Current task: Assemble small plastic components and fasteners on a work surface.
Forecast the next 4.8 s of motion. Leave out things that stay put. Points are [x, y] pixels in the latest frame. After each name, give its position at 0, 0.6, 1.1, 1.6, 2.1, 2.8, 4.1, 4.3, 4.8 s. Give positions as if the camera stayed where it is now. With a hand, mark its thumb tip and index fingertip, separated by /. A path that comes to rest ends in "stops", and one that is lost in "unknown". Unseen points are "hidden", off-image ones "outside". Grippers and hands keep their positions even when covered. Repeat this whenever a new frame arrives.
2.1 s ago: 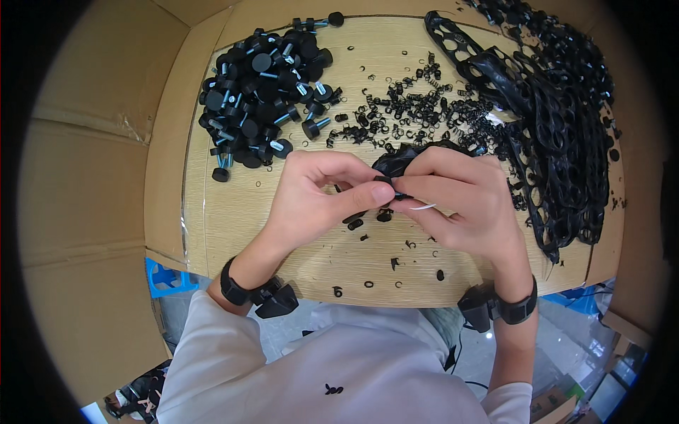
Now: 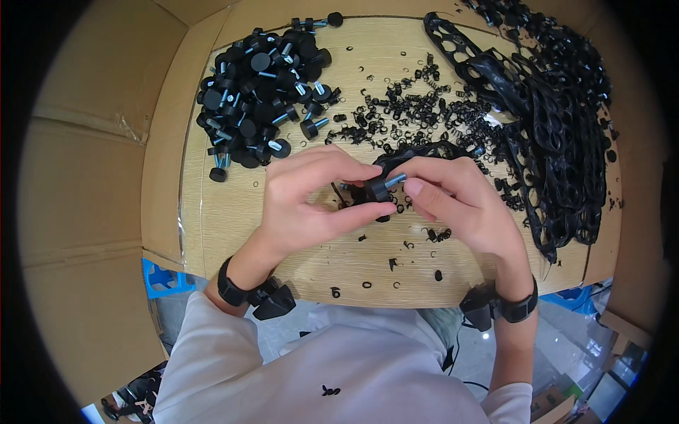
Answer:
black rubber foot with threaded bolt: [382, 188] [381, 186] [383, 193] [380, 188] [376, 177] [227, 64] [230, 96] hidden hidden
metal tweezers: hidden hidden [433, 182] [445, 174] [449, 163] [439, 165] [436, 152] [439, 150] [443, 146]
left hand: [381, 209]/[373, 172] [383, 207]/[370, 172] [385, 214]/[379, 177] [377, 213]/[372, 171] [371, 198]/[370, 160] [234, 71]/[235, 48] [236, 88]/[238, 62] [282, 109]/[288, 88] [325, 128]/[335, 113]
right hand: [409, 185]/[401, 191] [405, 188]/[389, 182] [398, 190]/[396, 191] [405, 185]/[404, 189] [414, 170]/[411, 167] [417, 164]/[412, 169] [420, 154]/[412, 157] [424, 152]/[423, 152] [436, 152]/[432, 147]

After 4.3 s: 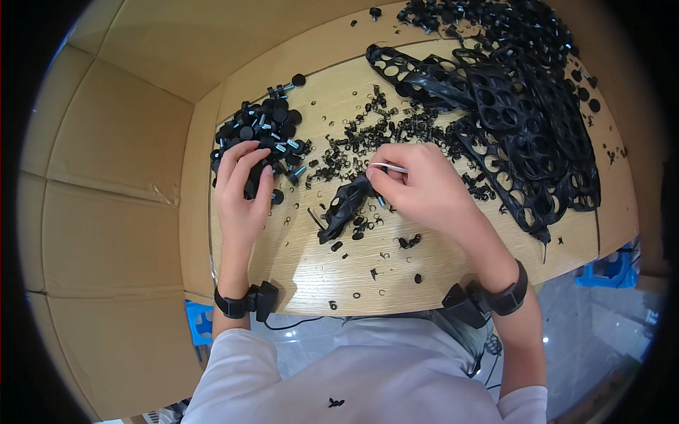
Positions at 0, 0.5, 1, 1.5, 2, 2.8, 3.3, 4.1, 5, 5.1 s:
left hand: [266, 168]/[265, 152] [298, 175]/[302, 162] [314, 180]/[319, 169] [317, 183]/[321, 174] [322, 184]/[326, 178] [334, 191]/[337, 185] unknown
right hand: [375, 174]/[379, 174] [390, 170]/[389, 167] [392, 171]/[391, 168] stops

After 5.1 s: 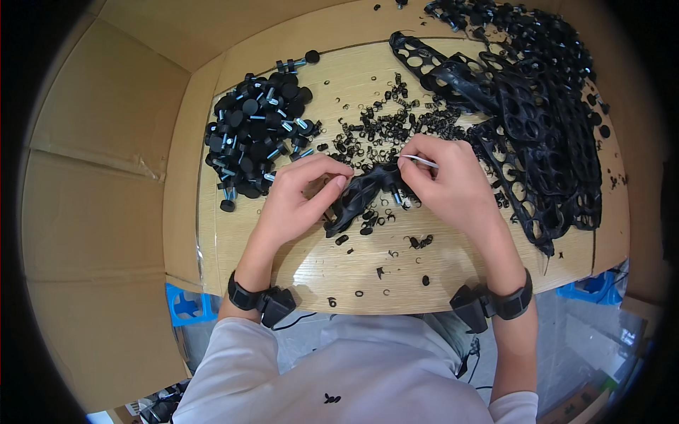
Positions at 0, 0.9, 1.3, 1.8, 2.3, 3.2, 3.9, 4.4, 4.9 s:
metal tweezers: [420, 160] [432, 152] [419, 162] [415, 167] [410, 172] [441, 147] [432, 145] [424, 154] [429, 152]
black rubber foot with threaded bolt: [395, 191] [395, 191] [395, 191] [395, 191] [395, 191] [395, 191] [402, 184] [385, 171] [387, 165]
small black perforated rubber strip: [362, 193] [362, 193] [362, 193] [362, 193] [362, 193] [363, 186] [393, 187] [368, 178] [373, 175]
left hand: [342, 181]/[347, 173] [340, 181]/[345, 173] [343, 182]/[347, 175] [344, 183]/[350, 175] [347, 185]/[351, 177] [345, 192]/[350, 174] [407, 205]/[398, 166] [386, 187]/[374, 163] [390, 189]/[360, 198]
right hand: [407, 163]/[411, 165] [404, 170]/[408, 173] [409, 185]/[406, 179] [407, 184]/[402, 181] [402, 182]/[404, 182] [414, 168]/[415, 164] [398, 159]/[400, 155] [391, 172]/[405, 166] [392, 159]/[415, 168]

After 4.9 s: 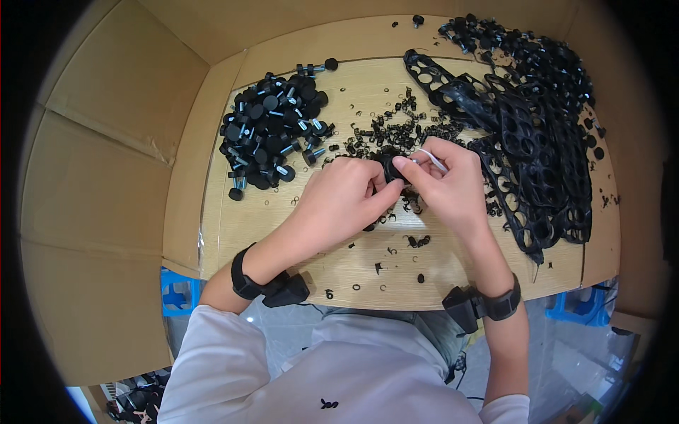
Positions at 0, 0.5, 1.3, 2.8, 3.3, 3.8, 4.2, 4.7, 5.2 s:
metal tweezers: [433, 159] [424, 164] [434, 155] [509, 174] [469, 194] [447, 200] [448, 192] [440, 158] [450, 144]
black rubber foot with threaded bolt: [394, 167] [390, 163] [391, 166] [461, 170] [417, 188] [407, 206] [412, 188] [406, 176] [395, 156]
small black perforated rubber strip: [381, 175] [385, 179] [380, 179] [386, 196] stops
left hand: [395, 190]/[366, 196] [383, 176]/[361, 191] [372, 178]/[355, 187] [365, 182]/[368, 176] [415, 204]/[427, 179] [404, 219]/[414, 195] [416, 199]/[421, 183] [402, 187]/[409, 164] [390, 169]/[398, 150]
right hand: [399, 162]/[419, 172] [392, 168]/[409, 177] [397, 157]/[405, 172] [478, 160]/[470, 162] [438, 189]/[430, 188] [423, 210]/[426, 201] [429, 204]/[432, 189] [422, 163]/[425, 169] [426, 151]/[422, 149]

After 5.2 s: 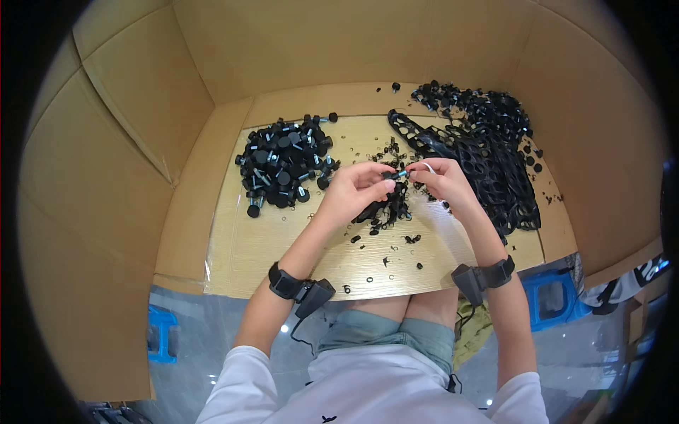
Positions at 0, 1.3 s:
metal tweezers: [428, 167] [417, 182]
black rubber foot with threaded bolt: [392, 177] [384, 192]
left hand: [390, 184]/[393, 173] [382, 205]/[381, 182]
right hand: [412, 173]/[408, 174] [396, 190]/[392, 186]

